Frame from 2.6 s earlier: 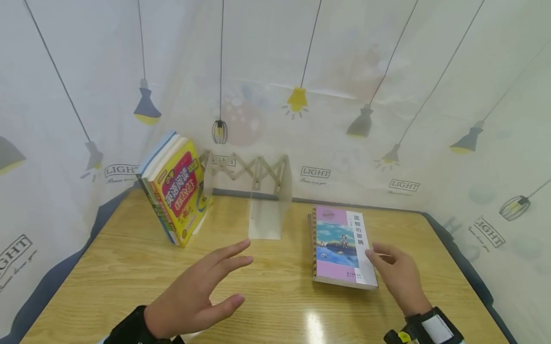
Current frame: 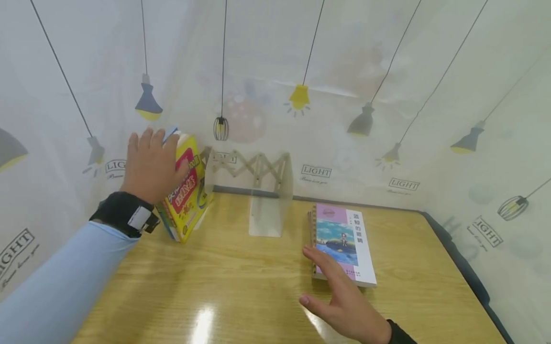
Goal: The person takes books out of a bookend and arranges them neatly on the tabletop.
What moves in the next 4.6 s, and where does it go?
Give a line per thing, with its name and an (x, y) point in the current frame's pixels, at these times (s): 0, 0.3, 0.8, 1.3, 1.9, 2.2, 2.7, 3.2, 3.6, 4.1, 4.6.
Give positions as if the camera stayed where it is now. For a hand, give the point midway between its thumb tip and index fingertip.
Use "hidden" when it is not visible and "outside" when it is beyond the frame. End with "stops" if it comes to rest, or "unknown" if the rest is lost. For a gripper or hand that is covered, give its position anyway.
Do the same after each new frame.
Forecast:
left hand: (186, 152) (190, 162) (198, 170) (201, 172) (189, 179) (190, 180) (185, 180) (193, 182) (197, 182) (195, 186) (197, 191)

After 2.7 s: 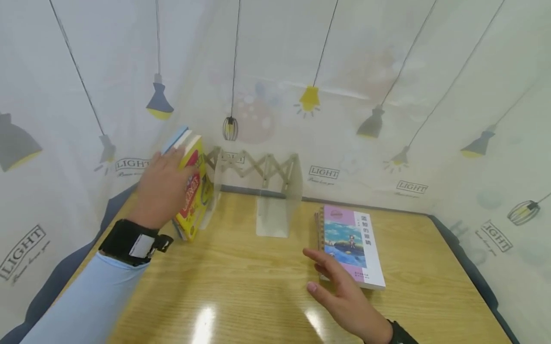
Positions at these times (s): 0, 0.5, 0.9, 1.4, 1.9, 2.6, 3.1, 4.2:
yellow English reading book: (195, 189) (199, 189) (204, 188) (203, 190) (206, 191) (205, 190) (195, 200) (265, 281)
left hand: (195, 180) (203, 182) (207, 182) (205, 185) (207, 191) (205, 192) (188, 209) (246, 260)
right hand: (305, 261) (304, 260) (307, 261) (306, 263) (306, 264) (308, 262) (309, 262) (301, 279)

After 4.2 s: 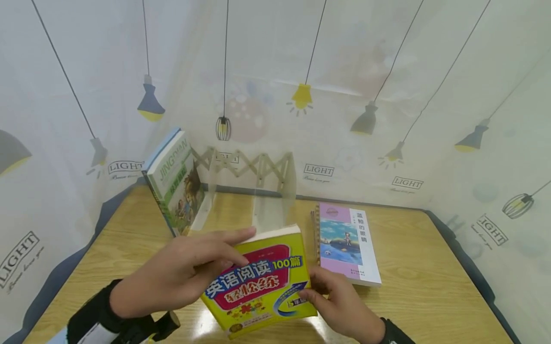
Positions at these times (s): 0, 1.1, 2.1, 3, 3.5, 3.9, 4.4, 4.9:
yellow English reading book: (257, 282) (267, 274) (266, 278) stops
left hand: (238, 261) (231, 232) (241, 249) (248, 253) (240, 243) (204, 184) (180, 153) (186, 161)
right hand: (295, 278) (296, 278) (299, 276) (305, 248) (302, 251) unknown

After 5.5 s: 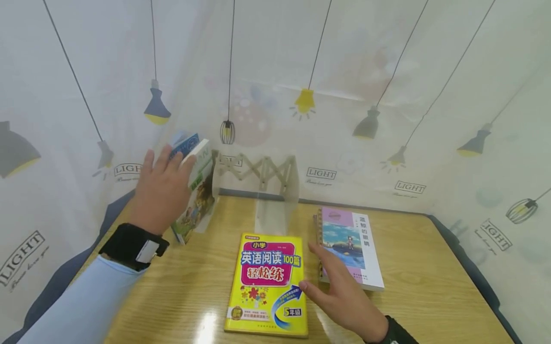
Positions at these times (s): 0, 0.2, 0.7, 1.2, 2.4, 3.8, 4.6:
green and white book with lion cover: (195, 192) (196, 192) (198, 192) (199, 192) (192, 204) (257, 295) (255, 280)
left hand: (194, 170) (196, 175) (200, 179) (201, 181) (182, 207) (234, 285) (229, 251)
right hand: (302, 256) (300, 257) (298, 258) (298, 260) (301, 263) (298, 282) (305, 282)

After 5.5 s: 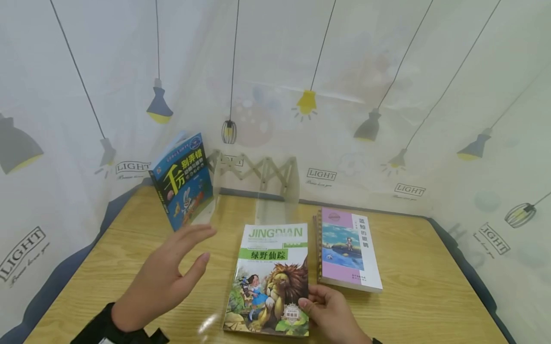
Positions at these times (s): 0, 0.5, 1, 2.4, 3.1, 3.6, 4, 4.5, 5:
blue book with cartoon rabbit: (183, 185) (183, 185) (183, 185) (183, 185) (190, 185) (190, 187) (193, 188) stops
left hand: (218, 239) (225, 245) (235, 250) (242, 229) (189, 145) (189, 154) (191, 155) (195, 163) (195, 169)
right hand: (303, 289) (302, 288) (302, 277) (307, 246) (309, 250) (305, 255) (300, 258) (296, 264) (295, 266)

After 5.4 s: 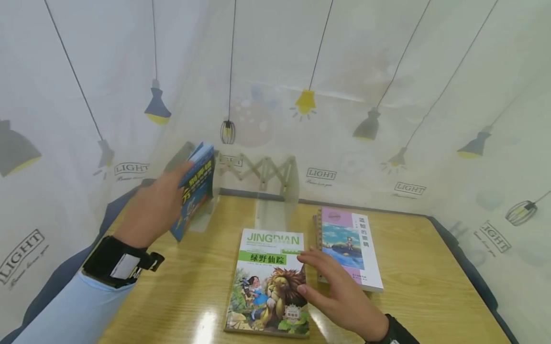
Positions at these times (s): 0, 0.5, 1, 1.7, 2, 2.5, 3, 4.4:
blue book with cartoon rabbit: (192, 191) (191, 194) (186, 203) (183, 214) (192, 224) (239, 257) (266, 289) hidden
left hand: (193, 175) (184, 185) (172, 198) (170, 212) (179, 225) (222, 259) (244, 296) unknown

